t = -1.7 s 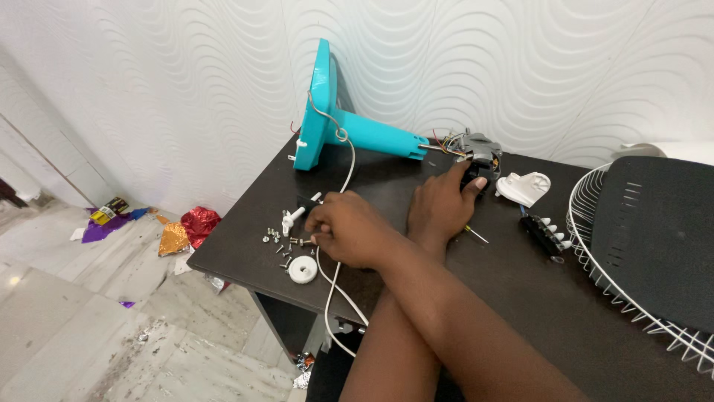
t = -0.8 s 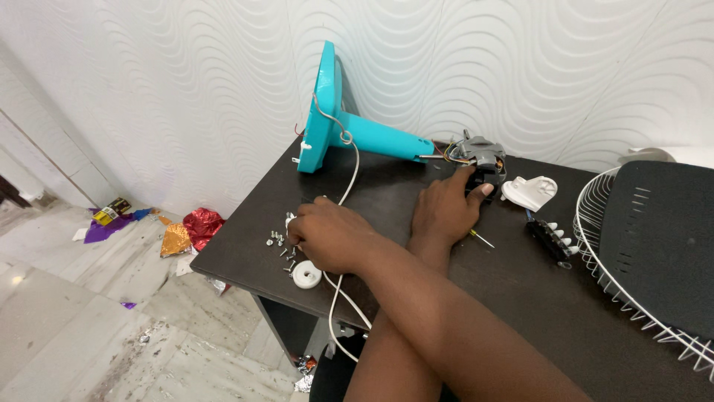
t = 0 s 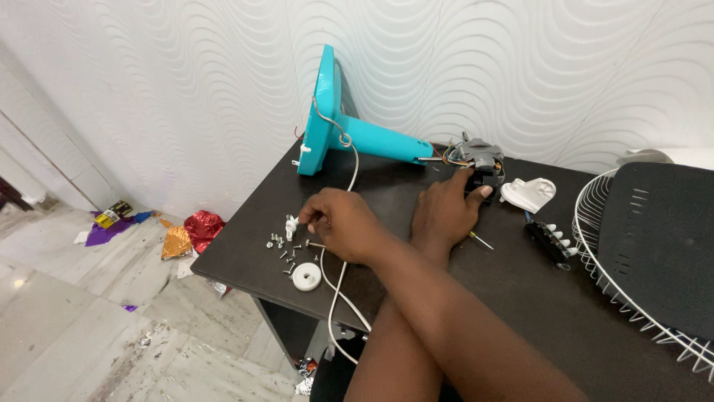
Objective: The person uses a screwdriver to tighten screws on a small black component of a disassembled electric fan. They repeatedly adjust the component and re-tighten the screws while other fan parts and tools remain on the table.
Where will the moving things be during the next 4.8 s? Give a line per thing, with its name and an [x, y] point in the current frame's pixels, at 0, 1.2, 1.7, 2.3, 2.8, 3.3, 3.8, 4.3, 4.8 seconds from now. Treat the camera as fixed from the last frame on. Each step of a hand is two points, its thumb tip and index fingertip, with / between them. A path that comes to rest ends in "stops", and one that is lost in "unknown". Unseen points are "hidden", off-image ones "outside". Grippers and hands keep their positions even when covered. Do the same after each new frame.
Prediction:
yellow-handled screwdriver: [473, 236] [473, 236] [473, 236] [473, 236] [473, 236] [467, 227] [471, 190] [496, 180] [505, 186]
small silver screw: [298, 221] [498, 183] [486, 185] [486, 187] [483, 189] [466, 171] [455, 168] [463, 169] [478, 173]
left hand: [488, 188]/[470, 173] [489, 196]/[474, 170] [482, 200]/[471, 173] [484, 191]/[487, 179] [484, 190]/[486, 181] [461, 177]/[463, 168] [454, 173]/[448, 169] [458, 172]/[456, 164] [471, 175]/[469, 170]
right hand: [315, 226]/[306, 220] [498, 185]/[516, 177] [489, 189]/[506, 179] [488, 189]/[508, 180] [489, 188]/[502, 183] [466, 233]/[473, 225] [474, 204]/[482, 188] [499, 193]/[496, 183] [486, 190]/[503, 186]

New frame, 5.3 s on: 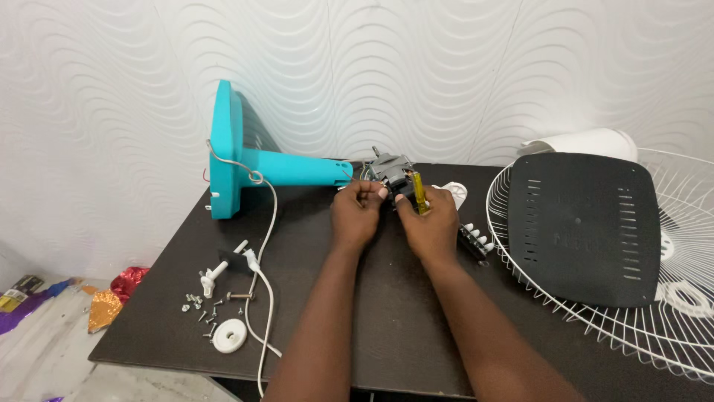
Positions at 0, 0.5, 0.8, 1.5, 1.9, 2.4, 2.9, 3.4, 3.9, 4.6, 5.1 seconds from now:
left hand: [383, 191]/[381, 189] [378, 192]/[376, 191] [381, 188]/[379, 186] [384, 191]/[382, 186] [388, 191]/[387, 185] [391, 194]/[391, 187] [392, 195]/[387, 188] [398, 198]/[397, 196] [395, 195]/[390, 188] [389, 185]/[382, 179] [391, 188]/[387, 177]
right hand: [399, 198]/[414, 192] [397, 195]/[412, 189] [397, 196]/[413, 189] [399, 200]/[416, 182] [396, 197]/[407, 185] [397, 197]/[408, 188] [399, 196]/[407, 190] [399, 193]/[407, 190] [397, 196]/[404, 191] [405, 191]/[414, 186] [409, 187]/[415, 186]

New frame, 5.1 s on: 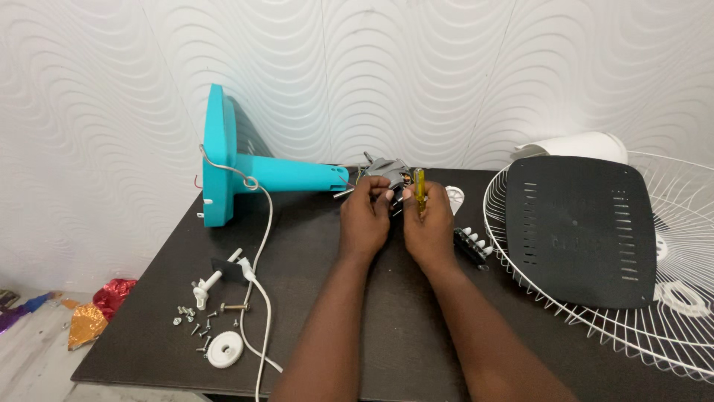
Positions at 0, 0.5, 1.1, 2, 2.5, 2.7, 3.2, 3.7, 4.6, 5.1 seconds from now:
yellow-handled screwdriver: [419, 192] [428, 188] [426, 187] [412, 190] [399, 187] [398, 187] [406, 189] stops
left hand: [388, 193]/[384, 182] [401, 207]/[387, 181] [400, 204]/[385, 180] [400, 205]/[384, 179] [397, 199]/[383, 181] [396, 197]/[385, 180] [397, 199]/[391, 193] [398, 198]/[388, 193] [395, 196]/[392, 193] [388, 198]/[388, 189]
right hand: [407, 191]/[413, 190] [412, 189]/[415, 190] [410, 188]/[414, 188] [401, 192]/[411, 184] [394, 196]/[401, 180] [395, 196]/[400, 181] [398, 197]/[403, 183] stops

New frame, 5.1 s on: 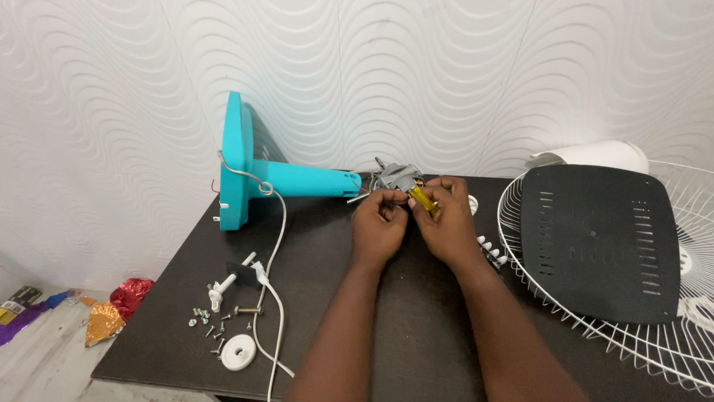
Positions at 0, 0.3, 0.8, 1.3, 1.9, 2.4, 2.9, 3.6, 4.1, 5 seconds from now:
left hand: [403, 206]/[402, 198] [410, 206]/[399, 195] [417, 214]/[402, 202] [407, 203]/[405, 199] [404, 205]/[402, 199] [402, 203]/[404, 198] [403, 202]/[400, 197] [400, 200]/[393, 195] [398, 197]/[388, 193] [399, 197]/[390, 189]

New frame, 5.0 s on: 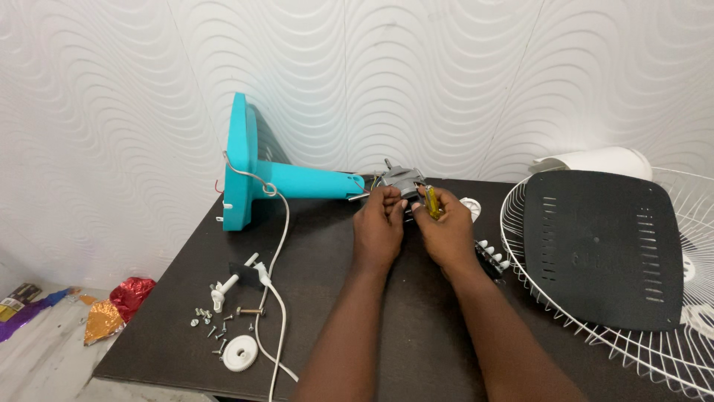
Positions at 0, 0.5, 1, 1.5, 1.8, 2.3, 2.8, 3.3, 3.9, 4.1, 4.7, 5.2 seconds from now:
yellow-handled screwdriver: [433, 203] [437, 204] [440, 202] [436, 202] [438, 202] [437, 201] [437, 201] [439, 200] [440, 198] [445, 198] stops
left hand: [404, 200]/[395, 192] [405, 203]/[397, 198] [405, 202]/[399, 199] [404, 202]/[399, 200] [405, 202]/[400, 200] [403, 202]/[395, 196] [402, 202]/[396, 196] [404, 201]/[399, 195] [405, 202]/[399, 198] [403, 202]/[400, 195] [417, 216]/[404, 197] [416, 210]/[405, 197]
right hand: [416, 206]/[421, 191] [417, 206]/[420, 189] [421, 208]/[421, 192] [417, 207]/[419, 191] [417, 206]/[419, 192] [416, 207]/[418, 192] [416, 206]/[417, 192] [417, 205]/[418, 191] [416, 204]/[421, 190] [417, 203]/[424, 189] [420, 200]/[426, 192] [429, 199]/[428, 191]

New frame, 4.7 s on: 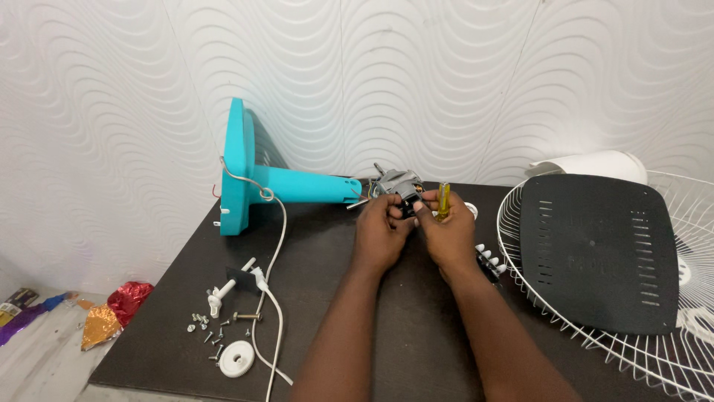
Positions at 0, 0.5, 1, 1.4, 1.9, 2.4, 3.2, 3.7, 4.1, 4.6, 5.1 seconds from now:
yellow-handled screwdriver: [443, 201] [442, 199] [473, 194] [463, 226] [448, 233] [446, 231] [431, 224] [438, 230] [433, 228] stops
right hand: [416, 204]/[422, 196] [425, 203]/[424, 195] [459, 185]/[449, 200] [449, 221]/[451, 217] [442, 235]/[449, 221] [436, 232]/[445, 220] [436, 223]/[444, 223] [431, 225]/[444, 228] [427, 228]/[442, 226] stops

